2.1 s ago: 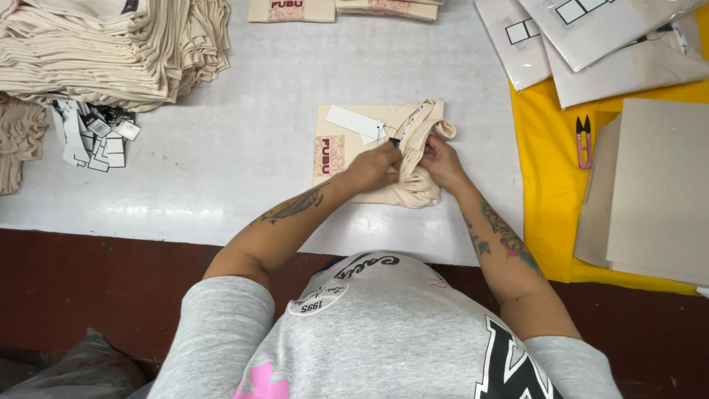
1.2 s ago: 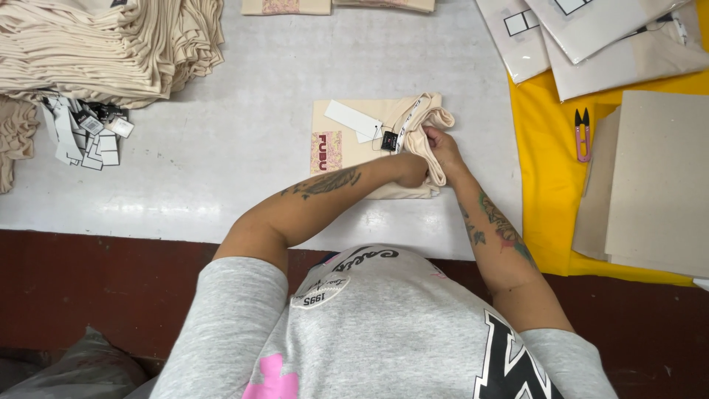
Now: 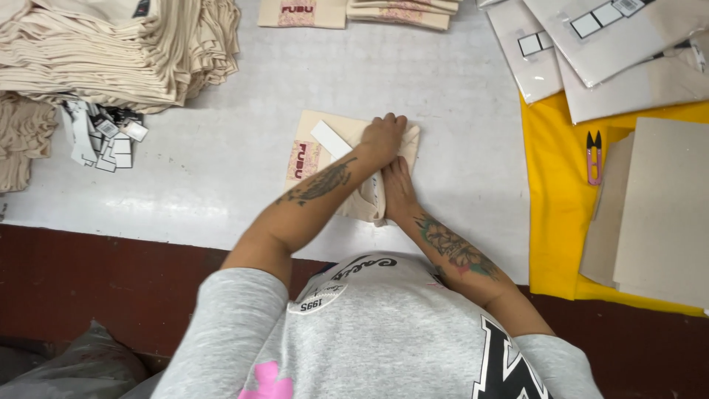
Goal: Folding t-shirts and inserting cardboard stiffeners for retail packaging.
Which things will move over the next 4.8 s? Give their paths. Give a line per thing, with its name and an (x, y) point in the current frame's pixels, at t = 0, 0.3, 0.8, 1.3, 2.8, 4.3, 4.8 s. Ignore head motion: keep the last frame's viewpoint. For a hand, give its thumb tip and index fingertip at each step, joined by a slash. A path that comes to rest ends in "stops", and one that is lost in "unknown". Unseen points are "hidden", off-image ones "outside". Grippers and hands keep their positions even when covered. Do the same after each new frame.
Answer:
folded cream FUBU t-shirt with tags: (352, 164) (347, 163) (343, 162) (341, 161) (341, 138) (432, 176) (423, 185)
left hand: (393, 143)/(399, 125) (386, 137)/(392, 124) (397, 122)/(403, 119) (403, 128)/(411, 126) (356, 216)/(355, 209) (363, 146)/(363, 145) (385, 129)/(386, 128)
right hand: (373, 181)/(368, 162) (370, 176)/(365, 147) (352, 174)/(359, 146) (350, 188)/(369, 153) (356, 193)/(351, 169) (380, 214)/(404, 171) (440, 162)/(460, 146)

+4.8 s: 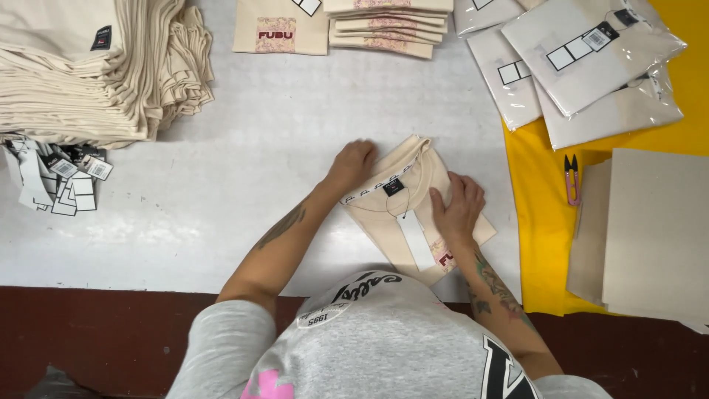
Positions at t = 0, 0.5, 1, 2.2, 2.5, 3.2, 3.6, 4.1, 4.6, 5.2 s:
folded cream FUBU t-shirt with tags: (415, 211) (417, 212) (419, 206) (402, 184) (387, 198) (376, 191) (378, 186) stops
left hand: (374, 155)/(374, 153) (411, 154)/(412, 146) (419, 140)/(421, 140) (394, 174)/(403, 165) (353, 165)/(357, 154) (333, 127)/(334, 120) (357, 147)/(354, 125) (320, 206)/(314, 191) (337, 213)/(335, 202) (399, 218)/(399, 185)
right hand: (432, 189)/(450, 172) (438, 133)/(440, 129) (425, 141)/(428, 137) (437, 125)/(438, 137) (438, 146)/(439, 157) (425, 130)/(425, 134) (378, 161)/(394, 133) (420, 213)/(440, 197) (420, 236)/(423, 234) (421, 235)/(423, 232)

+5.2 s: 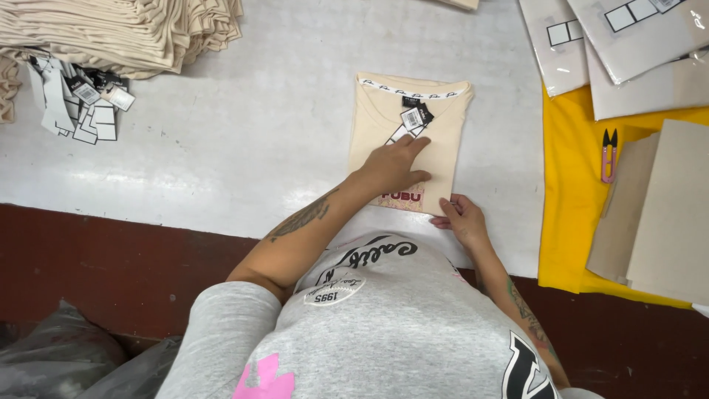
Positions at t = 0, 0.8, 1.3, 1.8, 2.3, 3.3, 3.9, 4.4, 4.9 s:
folded cream FUBU t-shirt with tags: (407, 144) (408, 147) (415, 145) outside outside stops
left hand: (423, 175)/(427, 142) (368, 85)/(361, 84) (370, 136)/(370, 113) outside outside outside outside unknown
right hand: (441, 199)/(442, 198) (460, 92)/(469, 95) (459, 126)/(467, 118) outside outside (493, 171)/(487, 168) (253, 181)/(293, 102) outside outside

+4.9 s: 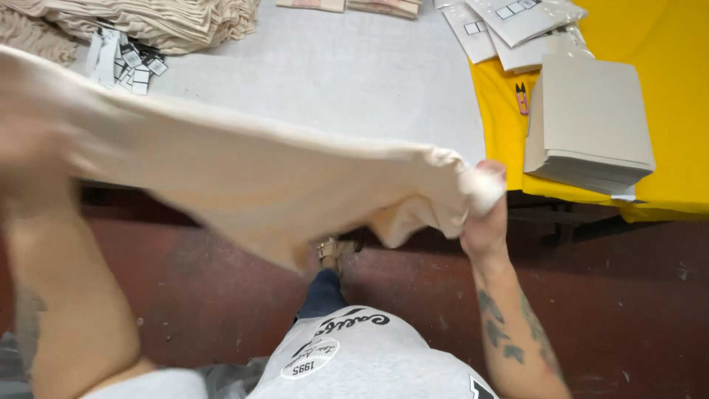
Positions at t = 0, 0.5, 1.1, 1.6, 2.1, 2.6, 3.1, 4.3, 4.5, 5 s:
cream t-shirt with black hem label: (277, 177) (312, 178) (334, 83) (336, 46) (352, 81) (358, 89) (352, 95) (364, 93) stops
grey cardboard sheet: (596, 111) (596, 111) (596, 111) (596, 111) (596, 111) (596, 111) (596, 111) (605, 120) stops
right hand: (455, 198)/(455, 182) (498, 233)/(500, 212) (452, 65)/(455, 64) (417, 71)/(428, 65) (426, 129)/(437, 109) (472, 170)/(477, 149) (438, 137)/(449, 120) (562, 143)/(589, 127) (564, 141)/(591, 128) (568, 140)/(593, 129)

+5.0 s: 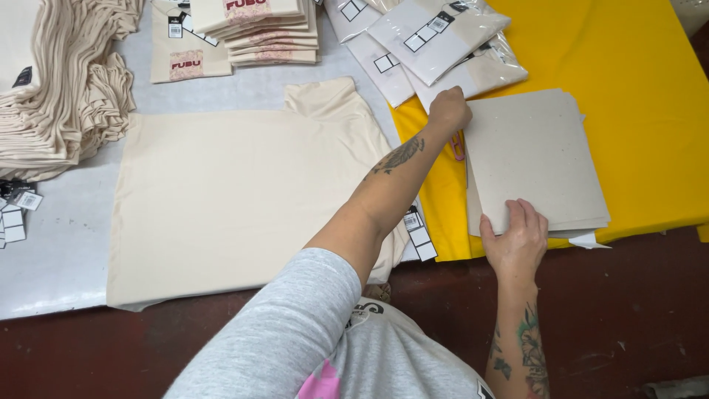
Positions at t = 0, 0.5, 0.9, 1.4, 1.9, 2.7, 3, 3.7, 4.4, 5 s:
grey cardboard sheet: (532, 162) (539, 159) (537, 160) (553, 164) (404, 144) (353, 204) (345, 204) stops
left hand: (461, 108)/(458, 101) (508, 111)/(507, 80) (496, 110)/(487, 81) (522, 142)/(511, 153) (365, 115)/(375, 100) (335, 165)/(340, 161) (336, 163)/(341, 158) (340, 165)/(345, 160) stops
right hand: (486, 218)/(510, 204) (489, 218)/(509, 208) (488, 217)/(507, 206) (525, 217)/(524, 213) (405, 245)/(420, 241) (412, 247)/(419, 236) (359, 227)/(367, 211) (374, 234)/(380, 223) (409, 256)/(414, 254) (382, 241)/(384, 223)

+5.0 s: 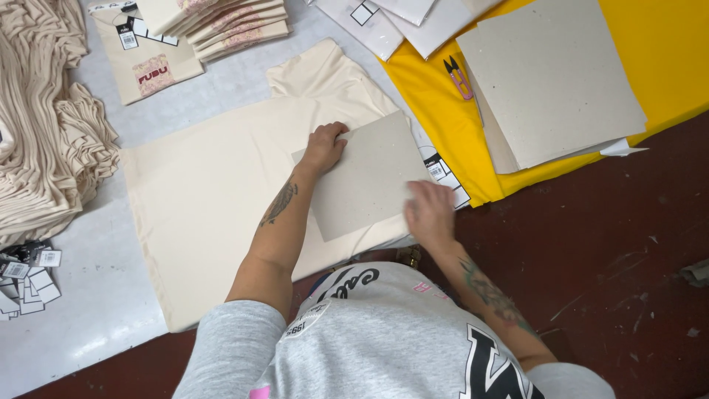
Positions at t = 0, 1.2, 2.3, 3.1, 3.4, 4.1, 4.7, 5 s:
cream t-shirt with black hem label: (271, 197) (271, 197) (292, 214) (290, 226) (300, 221) (301, 217) (273, 196) (258, 198)
grey cardboard sheet: (361, 175) (366, 179) (415, 162) (415, 162) (415, 162) (406, 150) (371, 117) (372, 109)
left hand: (344, 140)/(345, 131) (352, 144)/(349, 137) (356, 212)/(369, 202) (207, 163)/(207, 155) (167, 288)/(163, 279) (155, 228)/(148, 230) (129, 180)/(112, 169) (317, 184)/(313, 166)
right hand: (410, 202)/(408, 183) (358, 175)/(360, 151) (362, 181)/(373, 155) (375, 179)/(358, 173) (373, 175)/(356, 172) (367, 187)/(356, 172) (331, 154)/(329, 131) (343, 143)/(341, 123)

